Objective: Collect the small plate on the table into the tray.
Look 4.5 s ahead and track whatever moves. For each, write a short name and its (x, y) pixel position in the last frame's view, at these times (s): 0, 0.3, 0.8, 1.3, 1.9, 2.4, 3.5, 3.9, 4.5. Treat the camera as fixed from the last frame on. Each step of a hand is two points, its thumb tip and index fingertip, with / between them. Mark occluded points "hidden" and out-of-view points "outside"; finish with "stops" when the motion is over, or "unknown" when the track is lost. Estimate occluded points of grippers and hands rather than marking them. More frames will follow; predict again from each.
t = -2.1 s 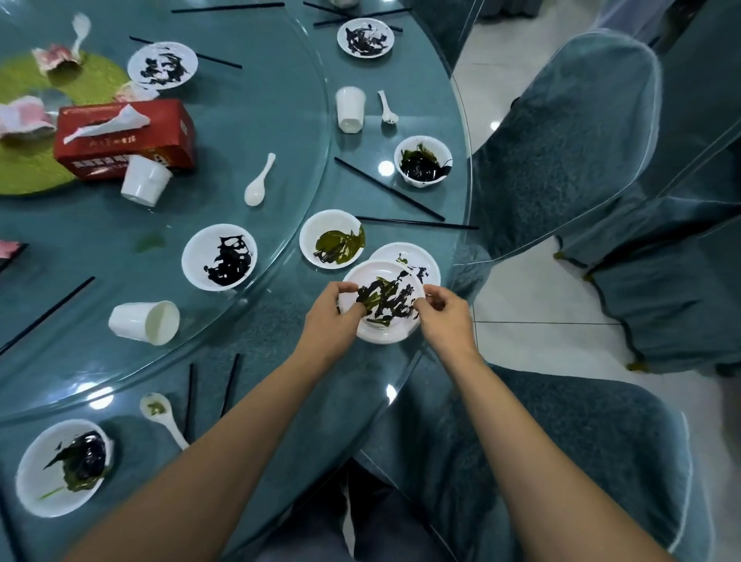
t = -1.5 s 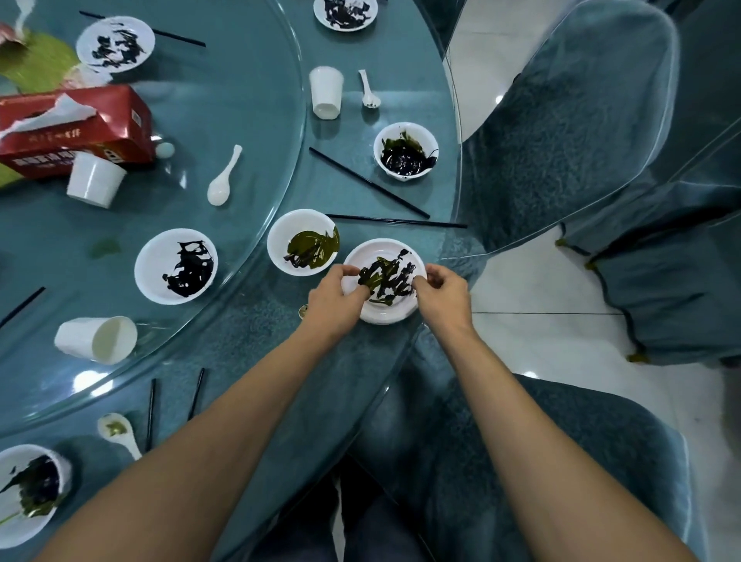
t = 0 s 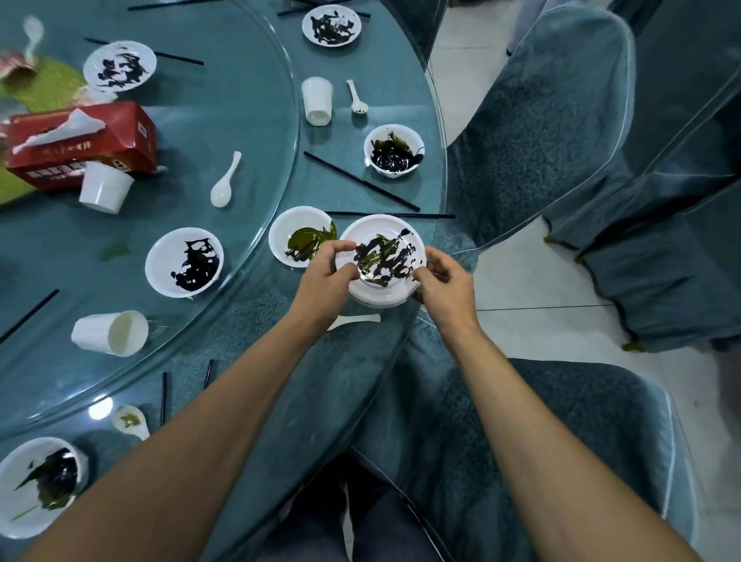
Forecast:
small white plate with green and black scraps: (381, 256) (383, 266) (402, 325) (460, 414) outside outside outside outside outside
left hand: (355, 276)/(362, 252) (359, 281)/(364, 257) (362, 331)/(372, 304) (420, 408)/(434, 373) (720, 561)/outside outside outside outside outside
right hand: (413, 271)/(417, 251) (418, 276)/(415, 263) (447, 331)/(444, 314) (526, 437)/(517, 407) outside outside outside outside outside

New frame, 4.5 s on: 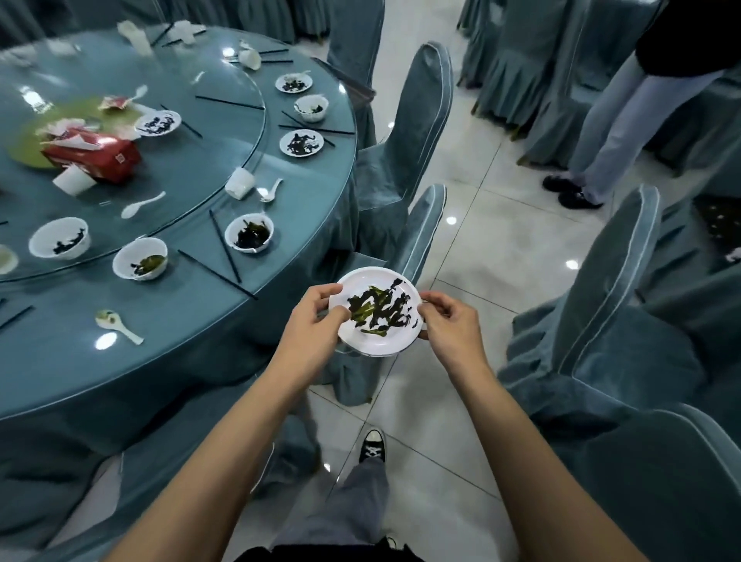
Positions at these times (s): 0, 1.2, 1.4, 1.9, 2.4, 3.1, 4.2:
small white plate with green and black scraps: (376, 311) (453, 157) (458, 144) (430, 107) (398, 99) (382, 81) (306, 117)
left hand: (346, 308)/(348, 286) (434, 153)/(433, 143) (440, 141)/(439, 131) (420, 101)/(416, 93) (385, 98)/(382, 84) (379, 85)/(372, 75) (310, 118)/(300, 118)
right hand: (418, 301)/(411, 295) (479, 152)/(473, 148) (480, 137)/(471, 138) (447, 108)/(442, 100) (411, 94)/(405, 93) (387, 73)/(381, 76) (307, 110)/(301, 115)

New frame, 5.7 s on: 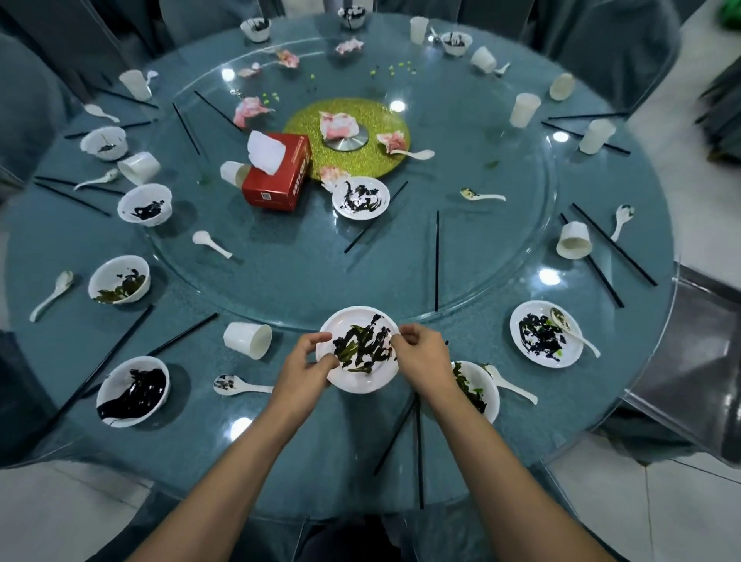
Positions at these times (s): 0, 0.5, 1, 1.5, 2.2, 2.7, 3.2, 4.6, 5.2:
small white plate with green and black scraps: (359, 349) (354, 266) (356, 200) (357, 185) (360, 186) (363, 205) (417, 241) (541, 382) outside
left hand: (338, 358)/(337, 337) (333, 268)/(332, 250) (339, 200)/(339, 191) (343, 190)/(342, 181) (349, 185)/(341, 180) (349, 204)/(343, 197) (404, 237)/(402, 223) (518, 368)/(531, 347) outside/(698, 558)
right hand: (395, 337)/(394, 332) (388, 255)/(392, 253) (382, 187)/(382, 197) (379, 171)/(383, 174) (381, 175)/(381, 175) (388, 198)/(387, 199) (446, 240)/(441, 237) (582, 396)/(577, 383) outside

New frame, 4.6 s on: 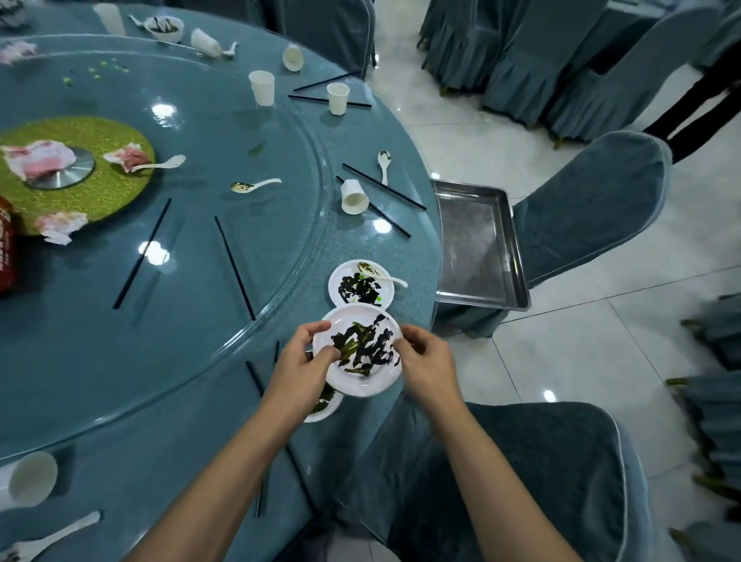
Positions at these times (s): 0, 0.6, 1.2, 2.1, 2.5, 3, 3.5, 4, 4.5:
small white plate with green and black scraps: (360, 349) (524, 440) (670, 488) (608, 337) (561, 299) (512, 264) (486, 247) (450, 244) (432, 237)
left hand: (334, 349)/(335, 325) (522, 464)/(495, 421) (692, 522)/(642, 471) (593, 345)/(577, 322) (569, 311)/(544, 294) (514, 282)/(497, 272) (496, 258)/(479, 250) (467, 247)/(446, 249) (448, 242)/(430, 242)
right hand: (396, 340)/(390, 331) (548, 410)/(533, 397) (672, 439)/(649, 426) (621, 309)/(603, 302) (560, 272)/(544, 270) (510, 240)/(496, 247) (474, 226)/(466, 232) (435, 228)/(428, 231) (424, 220)/(413, 223)

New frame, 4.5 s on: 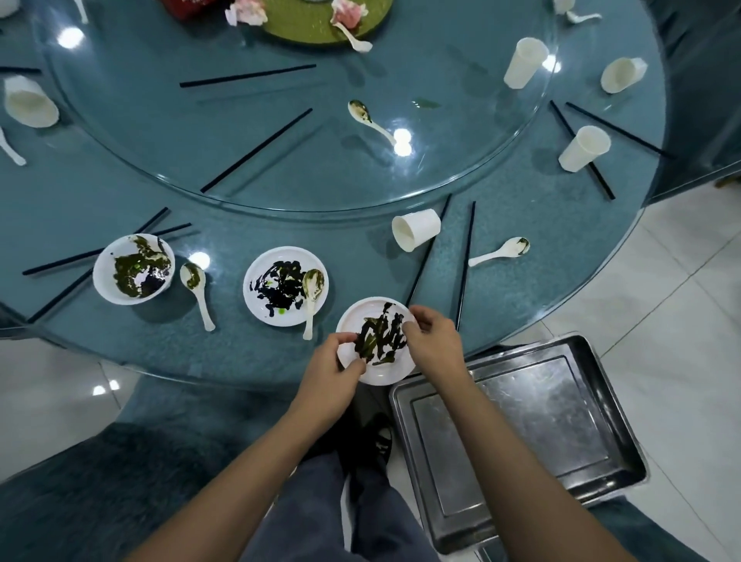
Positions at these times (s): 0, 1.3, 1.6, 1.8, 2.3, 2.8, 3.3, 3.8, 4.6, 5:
small white plate with black scraps and peas: (286, 286) (286, 286) (286, 286) (286, 286) (286, 286) (287, 285) (337, 290) (373, 325) (378, 338) (391, 353)
soiled white soup spoon: (311, 300) (311, 299) (319, 295) (336, 293) (337, 300) stops
left hand: (366, 363)/(363, 338) (304, 356)/(309, 331) (313, 354)/(316, 328) (325, 349)/(328, 325) (280, 340)/(282, 321) (267, 323)/(259, 303) (304, 328)/(301, 304) (345, 353)/(340, 328) (351, 353)/(349, 324) (365, 369)/(366, 336)
right hand: (409, 322)/(406, 311) (321, 274)/(313, 268) (332, 266)/(324, 266) (350, 266)/(344, 267) (340, 260)/(333, 253) (322, 261)/(317, 253) (375, 277)/(373, 265) (417, 318)/(416, 303) (415, 334)/(411, 322) (435, 352)/(429, 341)

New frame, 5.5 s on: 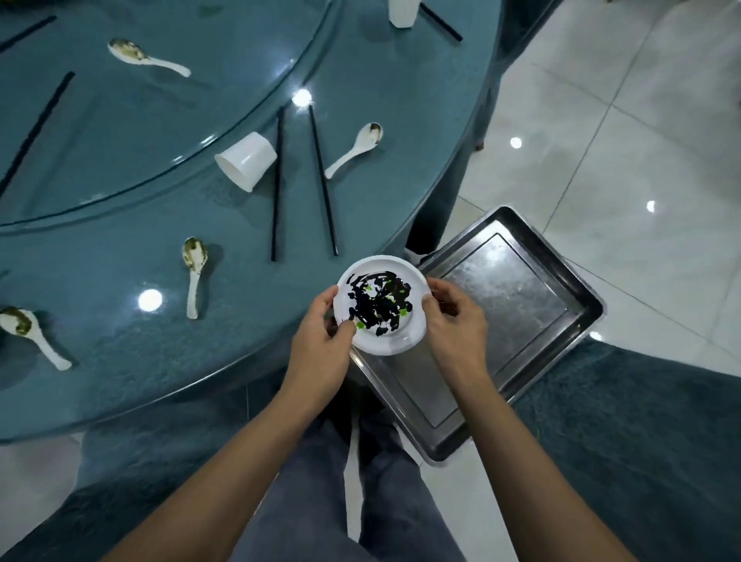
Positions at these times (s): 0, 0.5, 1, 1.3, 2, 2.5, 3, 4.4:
small white plate with black scraps and peas: (382, 305) (465, 319) (465, 313) (459, 309) (460, 306) (469, 311) (469, 311) hidden
left hand: (348, 323)/(344, 288) (440, 321)/(443, 296) (446, 310)/(448, 294) (440, 307)/(446, 293) (445, 306)/(447, 292) (447, 322)/(456, 302) (392, 337)/(401, 308) outside
right hand: (426, 295)/(423, 281) (503, 324)/(502, 313) (492, 323)/(491, 316) (482, 318)/(480, 312) (477, 315)/(481, 306) (482, 322)/(481, 306) (432, 315)/(426, 293) (23, 334)/(16, 316)

